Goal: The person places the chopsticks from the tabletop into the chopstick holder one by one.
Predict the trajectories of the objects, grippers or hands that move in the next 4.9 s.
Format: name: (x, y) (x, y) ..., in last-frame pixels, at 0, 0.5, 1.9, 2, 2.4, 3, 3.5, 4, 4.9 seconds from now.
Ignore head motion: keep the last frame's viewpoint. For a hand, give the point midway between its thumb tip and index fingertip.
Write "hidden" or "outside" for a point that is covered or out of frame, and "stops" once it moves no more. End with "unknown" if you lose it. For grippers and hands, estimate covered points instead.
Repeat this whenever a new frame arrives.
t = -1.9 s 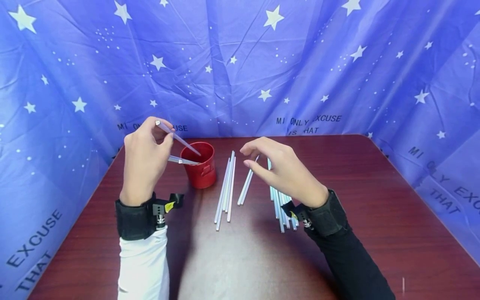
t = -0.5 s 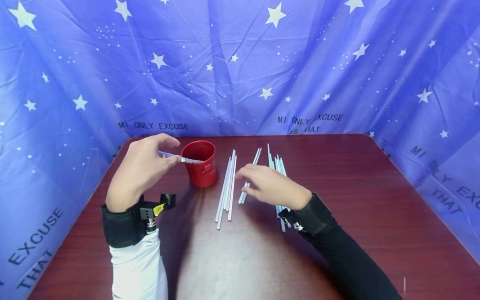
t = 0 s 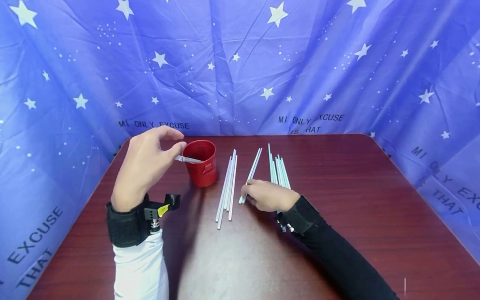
lavender chopstick: (253, 175) (260, 179) (245, 170) (244, 167) (242, 161) (227, 152) (193, 133) (189, 146) (195, 158)
left hand: (187, 140) (192, 141) (228, 144) (231, 146) (241, 154) (230, 142) (193, 123) (184, 134) (201, 154)
right hand: (251, 200) (257, 207) (243, 153) (243, 151) (242, 148) (241, 153) (246, 157) (250, 155) (246, 159)

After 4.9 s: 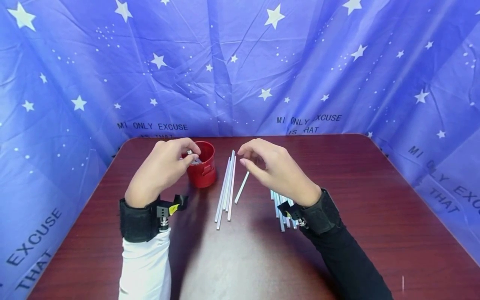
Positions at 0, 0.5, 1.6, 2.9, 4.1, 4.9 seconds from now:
pale green chopstick: (246, 176) (246, 176) (249, 175) (233, 170) (238, 152) (205, 131)
left hand: (200, 154) (193, 160) (202, 139) (216, 141) (244, 153) (198, 122)
right hand: (244, 159) (238, 167) (242, 204) (232, 171) (250, 148) (251, 165)

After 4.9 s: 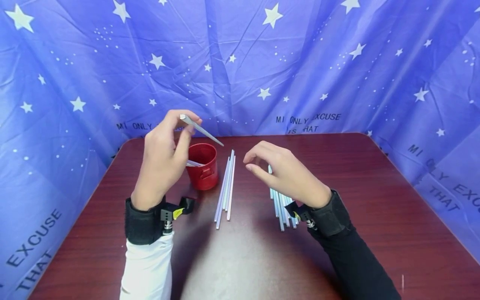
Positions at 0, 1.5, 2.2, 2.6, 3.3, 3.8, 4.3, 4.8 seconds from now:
pale green chopstick: (203, 131) (182, 157) hidden hidden hidden hidden hidden hidden
pale pink chopstick: (232, 187) (232, 187) (232, 187) (231, 186) (231, 180) (233, 176) (243, 170) (245, 149)
left hand: (196, 122) (165, 134) (185, 128) (193, 128) (198, 128) (209, 130) (226, 136) (249, 152)
right hand: (250, 165) (249, 169) (231, 208) (232, 219) (231, 210) (237, 177) (247, 150) (253, 145)

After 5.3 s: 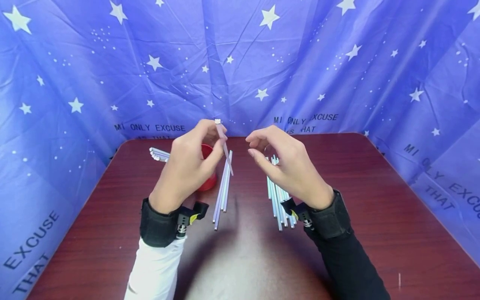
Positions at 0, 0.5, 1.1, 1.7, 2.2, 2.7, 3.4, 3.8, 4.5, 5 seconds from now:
pale pink chopstick: (226, 149) (189, 131) (190, 149) (193, 165) hidden hidden hidden hidden hidden hidden
pale blue-green chopstick: (269, 183) (269, 183) (269, 183) (269, 183) (268, 172) (264, 174) (251, 176) (259, 176) hidden (211, 130)
left hand: (225, 137) (181, 120) (187, 139) (195, 151) (196, 144) (198, 143) (205, 142) (222, 145) (250, 155) (211, 120)
right hand: (253, 147) (258, 151) (271, 159) (267, 175) (272, 195) (266, 198) (252, 175) (253, 157) (258, 149) (249, 167)

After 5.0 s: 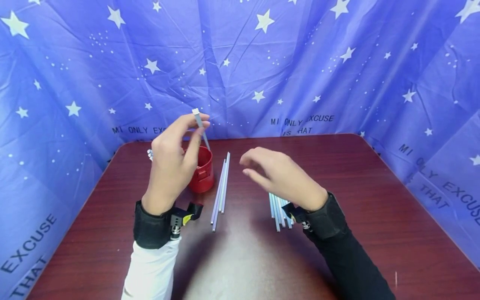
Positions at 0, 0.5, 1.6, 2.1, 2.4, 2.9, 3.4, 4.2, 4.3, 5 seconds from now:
pale blue-green chopstick: (203, 132) (192, 140) hidden hidden hidden hidden hidden hidden hidden hidden
lavender chopstick: (219, 196) (219, 196) (219, 185) (233, 176) (237, 165) (243, 156) (205, 130) (175, 142) (175, 143) (180, 159)
left hand: (207, 122) (190, 131) (195, 138) (207, 129) (235, 145) (250, 163) (211, 125) (170, 127) (172, 130) (179, 136)
right hand: (245, 168) (226, 211) (217, 211) (242, 167) (252, 157) (253, 153) (251, 151) (238, 162) (238, 162) (234, 171)

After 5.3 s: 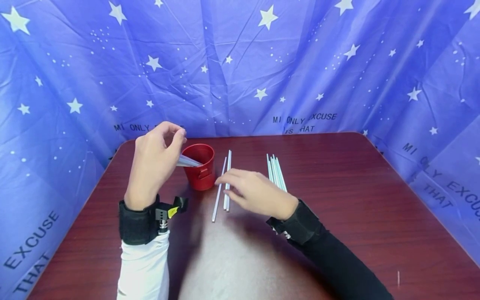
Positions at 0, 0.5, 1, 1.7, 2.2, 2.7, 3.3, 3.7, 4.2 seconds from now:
pinkish lavender chopstick: (220, 189) (220, 190) (222, 191) (221, 190) (239, 170) (251, 157) (245, 162) (217, 141) (181, 129)
left hand: (186, 131) (196, 134) (201, 135) (203, 135) (223, 138) (254, 158) (252, 155) (218, 131) (175, 120)
right hand: (223, 188) (219, 218) (218, 222) (222, 190) (247, 162) (258, 153) (260, 152) (258, 153) (255, 160)

